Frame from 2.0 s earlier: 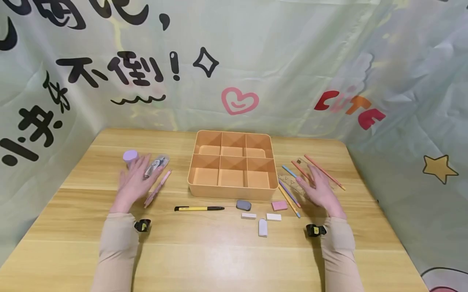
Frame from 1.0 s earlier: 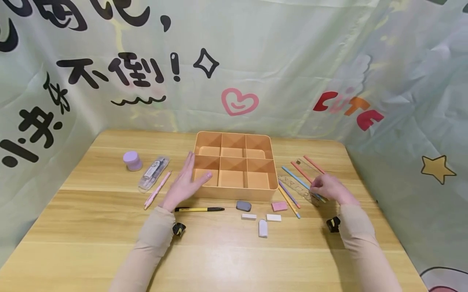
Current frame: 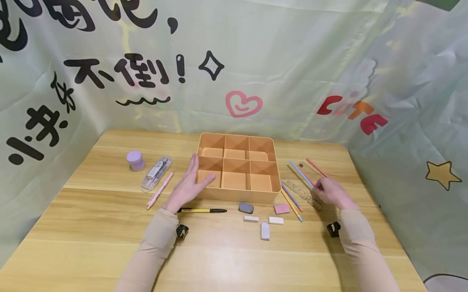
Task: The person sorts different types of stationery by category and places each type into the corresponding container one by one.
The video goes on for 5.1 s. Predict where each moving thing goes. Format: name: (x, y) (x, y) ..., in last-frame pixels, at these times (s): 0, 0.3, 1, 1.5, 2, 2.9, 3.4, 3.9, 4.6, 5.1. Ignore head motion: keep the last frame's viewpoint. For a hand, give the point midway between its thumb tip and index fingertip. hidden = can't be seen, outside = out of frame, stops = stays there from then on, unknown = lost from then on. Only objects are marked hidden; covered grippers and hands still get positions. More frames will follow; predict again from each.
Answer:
blue pencil: (306, 179) (305, 169) (307, 159) (306, 151) (296, 140) (276, 145) (271, 147) (271, 148) (272, 149) (266, 146)
right hand: (319, 192) (318, 185) (323, 165) (321, 155) (311, 138) (287, 136) (280, 141) (280, 142) (282, 140) (289, 136)

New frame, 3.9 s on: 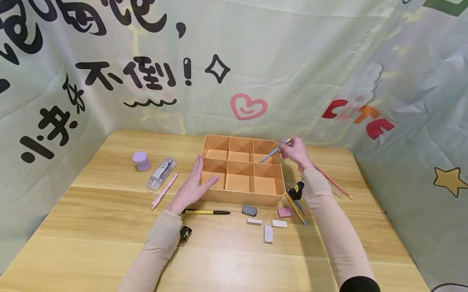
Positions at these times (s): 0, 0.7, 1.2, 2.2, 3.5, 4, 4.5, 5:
right hand: (284, 145) (287, 143) (294, 140) (307, 148) (328, 185) (331, 195) (331, 198) (331, 198)

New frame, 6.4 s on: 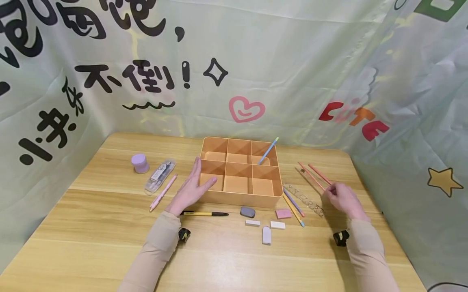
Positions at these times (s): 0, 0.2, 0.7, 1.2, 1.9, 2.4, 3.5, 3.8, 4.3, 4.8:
red pencil: (317, 182) (318, 177) (319, 159) (309, 158) (296, 152) (288, 150) (281, 151) (278, 151) (276, 152) (274, 152)
right hand: (331, 194) (333, 187) (335, 169) (327, 161) (313, 150) (302, 142) (292, 141) (288, 142) (284, 144) (281, 145)

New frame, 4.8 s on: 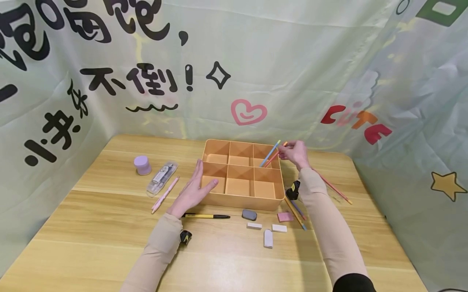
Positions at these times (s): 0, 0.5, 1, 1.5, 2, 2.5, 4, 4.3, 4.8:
right hand: (283, 148) (284, 148) (287, 148) (291, 150) (299, 152) (321, 158) (340, 184) stops

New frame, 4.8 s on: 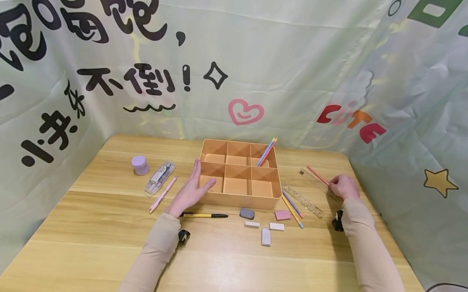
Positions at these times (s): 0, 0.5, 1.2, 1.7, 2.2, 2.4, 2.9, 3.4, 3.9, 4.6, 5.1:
red pencil: (326, 182) (326, 183) (329, 179) (330, 174) (330, 162) (327, 158) (316, 153) (304, 149) (303, 149) (285, 149) (280, 152)
right hand: (336, 185) (336, 187) (337, 186) (339, 177) (339, 165) (335, 161) (324, 155) (312, 154) (310, 147) (291, 144) (284, 148)

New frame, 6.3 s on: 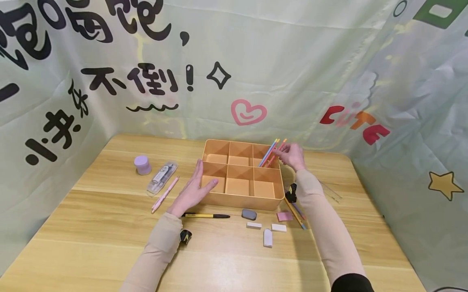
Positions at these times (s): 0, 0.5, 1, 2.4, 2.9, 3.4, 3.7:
purple pencil: (297, 208) (297, 208) (297, 208) (297, 208) (295, 204) (295, 199) (295, 192)
right hand: (281, 153) (294, 163) (309, 194) (302, 214) (304, 215) (304, 213) (302, 209)

